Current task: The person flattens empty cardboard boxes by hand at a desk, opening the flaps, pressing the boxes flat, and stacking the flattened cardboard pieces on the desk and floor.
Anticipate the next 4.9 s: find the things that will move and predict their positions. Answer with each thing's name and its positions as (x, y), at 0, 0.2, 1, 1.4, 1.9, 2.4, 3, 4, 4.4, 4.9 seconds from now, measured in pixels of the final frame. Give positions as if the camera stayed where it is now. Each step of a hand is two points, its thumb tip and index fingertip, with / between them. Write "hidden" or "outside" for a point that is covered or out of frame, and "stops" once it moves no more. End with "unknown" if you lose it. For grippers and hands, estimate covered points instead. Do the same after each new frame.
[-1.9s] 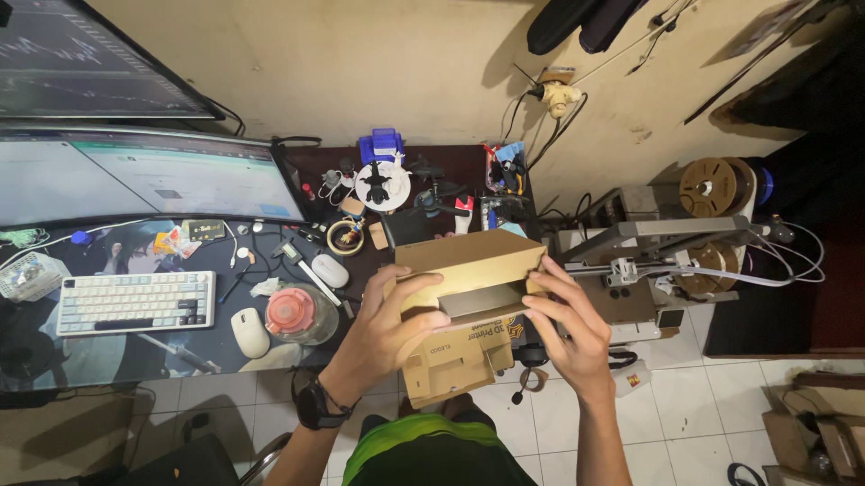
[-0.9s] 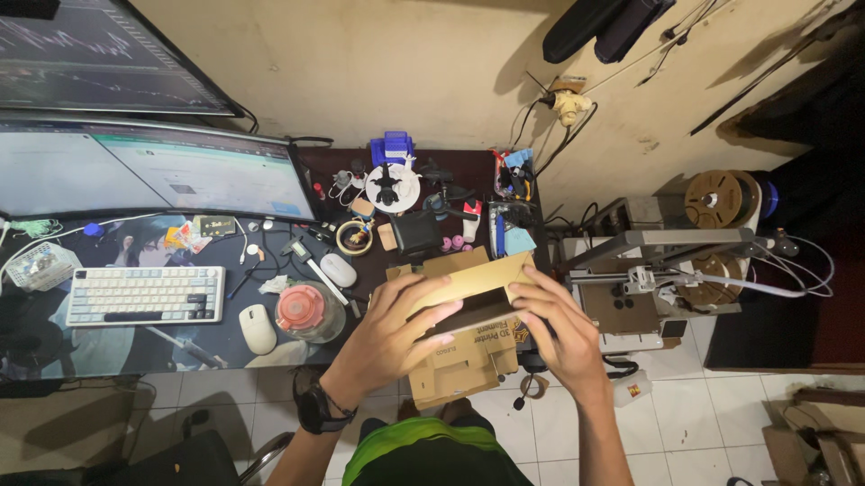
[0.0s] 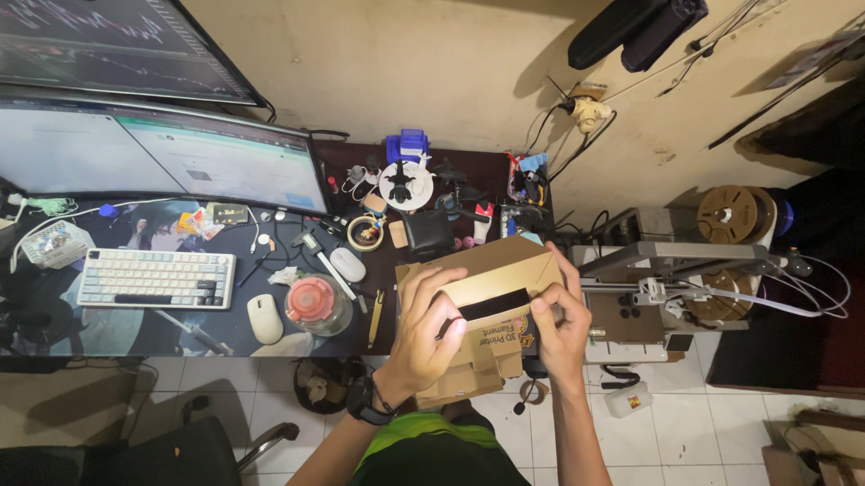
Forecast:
brown cardboard box with white label: (489, 281) (491, 278) (499, 268) (497, 269) (498, 268) (498, 278) (498, 287) (482, 298) (479, 312) (460, 263)
left hand: (460, 323)/(454, 319) (465, 320)/(461, 317) (495, 342)/(479, 317) (485, 326)/(472, 310) (481, 310)/(462, 300) (486, 338)/(472, 282) (480, 339)/(453, 320) (464, 329)/(445, 268) (483, 348)/(472, 276) (399, 279)/(412, 260)
right hand: (534, 297)/(531, 307) (531, 295)/(530, 308) (540, 291)/(545, 310) (530, 296)/(534, 293) (533, 290)/(545, 289) (530, 284)/(548, 271) (534, 295)/(557, 237) (506, 328)/(531, 262) (478, 345)/(499, 280) (526, 296)/(573, 259)

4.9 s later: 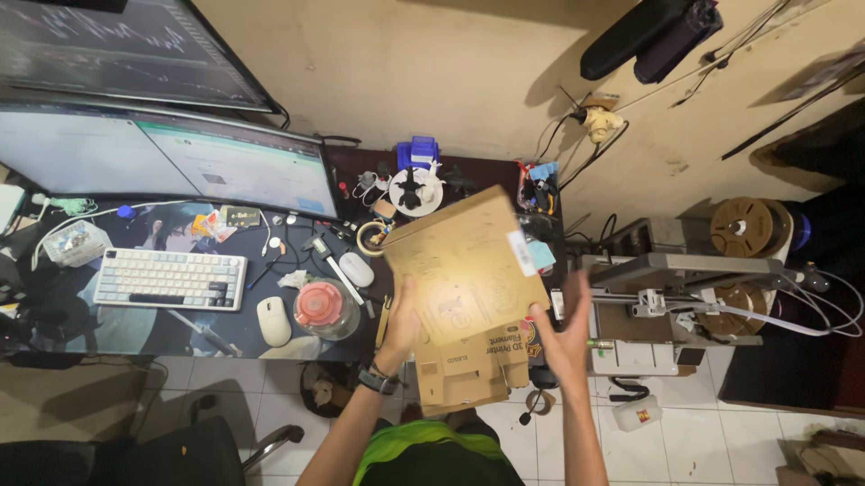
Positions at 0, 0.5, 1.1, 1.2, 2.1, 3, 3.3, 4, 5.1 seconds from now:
brown cardboard box with white label: (466, 267) (482, 265) (442, 268) (446, 277) (698, 436) outside outside outside outside
left hand: (406, 282)/(419, 264) (434, 300)/(422, 271) (424, 312)/(414, 282) (431, 319)/(418, 285) (769, 416)/(769, 370) outside outside outside outside
right hand: (532, 302)/(580, 265) (497, 320)/(536, 280) (461, 354)/(457, 330) (481, 338)/(480, 321) outside outside outside outside outside

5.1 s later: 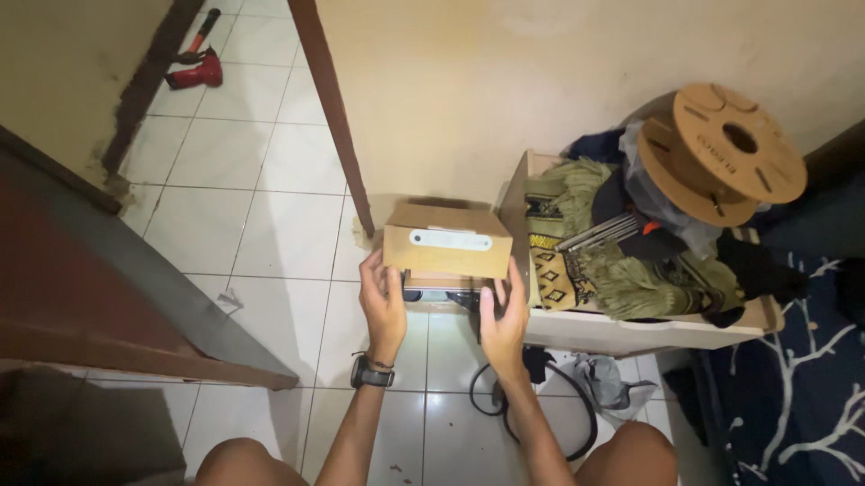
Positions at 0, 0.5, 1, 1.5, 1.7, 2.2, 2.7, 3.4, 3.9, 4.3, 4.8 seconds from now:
brown cardboard box with white label: (447, 244) (480, 200) (483, 205) (382, 322) (382, 322) (382, 322) (382, 322) hidden hidden hidden hidden
left hand: (393, 269)/(385, 251) (442, 193)/(437, 187) (451, 198)/(443, 175) (451, 262)/(453, 229) (430, 361)/(429, 336) outside outside unknown
right hand: (486, 293)/(509, 260) (491, 199)/(528, 167) (490, 214)/(512, 172) (468, 274)/(484, 232) (433, 382)/(435, 346) outside outside unknown

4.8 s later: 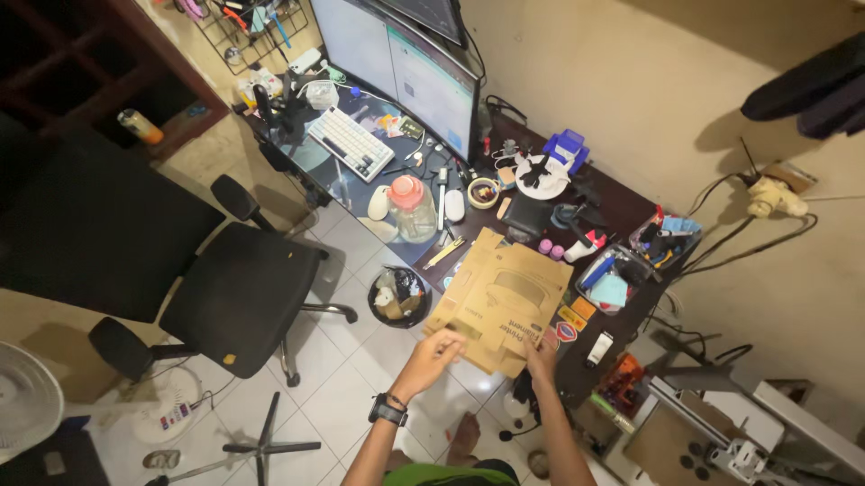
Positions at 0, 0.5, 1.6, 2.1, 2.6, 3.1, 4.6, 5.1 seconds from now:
Elegoo 3D printer filament box: (500, 301) (505, 300) (446, 279) (450, 279) (507, 261) (505, 273) stops
left hand: (458, 344)/(463, 342) (444, 298)/(425, 270) (357, 272)/(367, 238) (372, 240)/(385, 208) (436, 231)/(443, 191) (453, 244)/(457, 200) (461, 236)/(466, 200) (446, 230)/(459, 206)
right hand: (523, 324)/(524, 322) (534, 339)/(532, 332) (470, 297)/(485, 285) (454, 304)/(490, 279) (520, 268)/(565, 247) (543, 266)/(559, 245) (538, 271)/(554, 264) (541, 284)/(555, 275)

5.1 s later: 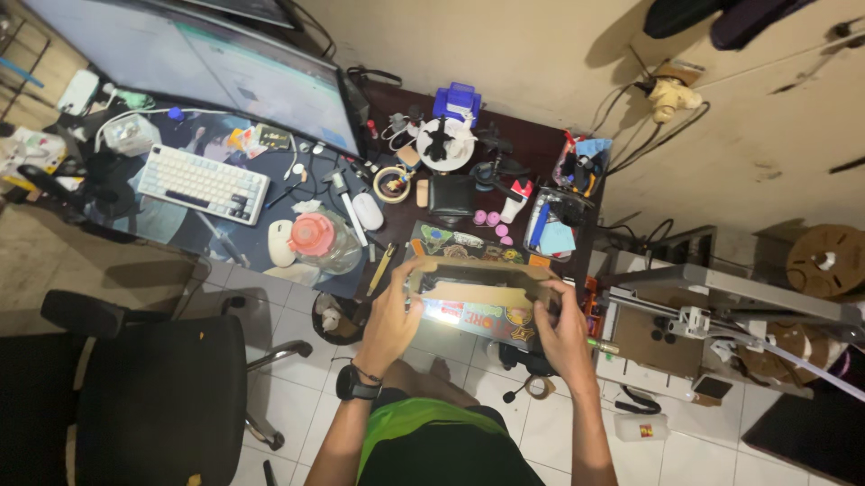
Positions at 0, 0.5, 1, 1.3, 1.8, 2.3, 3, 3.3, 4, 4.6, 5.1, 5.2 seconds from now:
Elegoo 3D printer filament box: (477, 286) (476, 287) (478, 285) (479, 284) (474, 284) (467, 285) (478, 261) (465, 238) (504, 237) (488, 286) (501, 309) (501, 306)
left hand: (415, 301)/(416, 264) (418, 291)/(420, 275) (421, 291)/(420, 275) (422, 290)/(421, 274) (423, 286)/(421, 273) (422, 289)/(417, 264) (438, 293)/(419, 253) (405, 271)/(409, 259) (438, 295)/(442, 304) (434, 267)/(419, 215) (442, 303)/(430, 231) (442, 305)/(430, 230)
right hand: (537, 305)/(544, 286) (537, 306)/(535, 279) (535, 297)/(536, 283) (535, 298)/(537, 281) (516, 307)/(512, 286) (510, 313)/(510, 311) (534, 277)/(547, 249) (545, 297)/(558, 283) (519, 300)/(544, 275) (541, 303)/(578, 249) (560, 312)/(594, 231) (561, 313)/(592, 232)

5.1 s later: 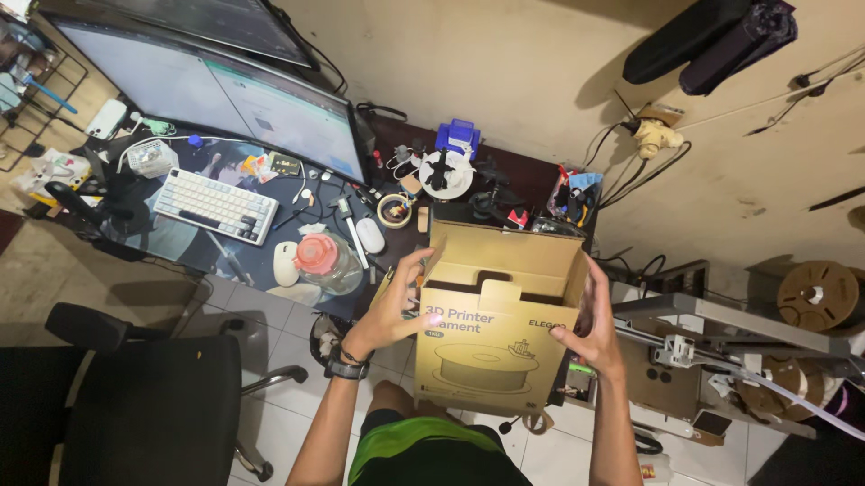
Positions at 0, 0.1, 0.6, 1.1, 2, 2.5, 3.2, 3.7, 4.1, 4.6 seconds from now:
Elegoo 3D printer filament box: (495, 324) (495, 321) (492, 314) (493, 306) (479, 293) (487, 287) (483, 302) (482, 306) (484, 307) (473, 303)
left hand: (439, 317)/(429, 249) (438, 319)/(429, 248) (437, 313)/(432, 249) (442, 311)/(441, 276) (439, 306)/(422, 257) (452, 309)/(407, 217) (431, 293)/(431, 266) (436, 292)/(453, 276) (432, 291)/(447, 277) (430, 298)/(440, 288)
right hand: (550, 328)/(583, 254) (551, 329)/(581, 254) (548, 321)/(548, 289) (548, 312)/(558, 282) (500, 305)/(513, 277) (507, 311)/(512, 312) (502, 316)/(504, 315) (502, 320)/(503, 320) (500, 320)/(500, 320) (492, 323)/(493, 317)

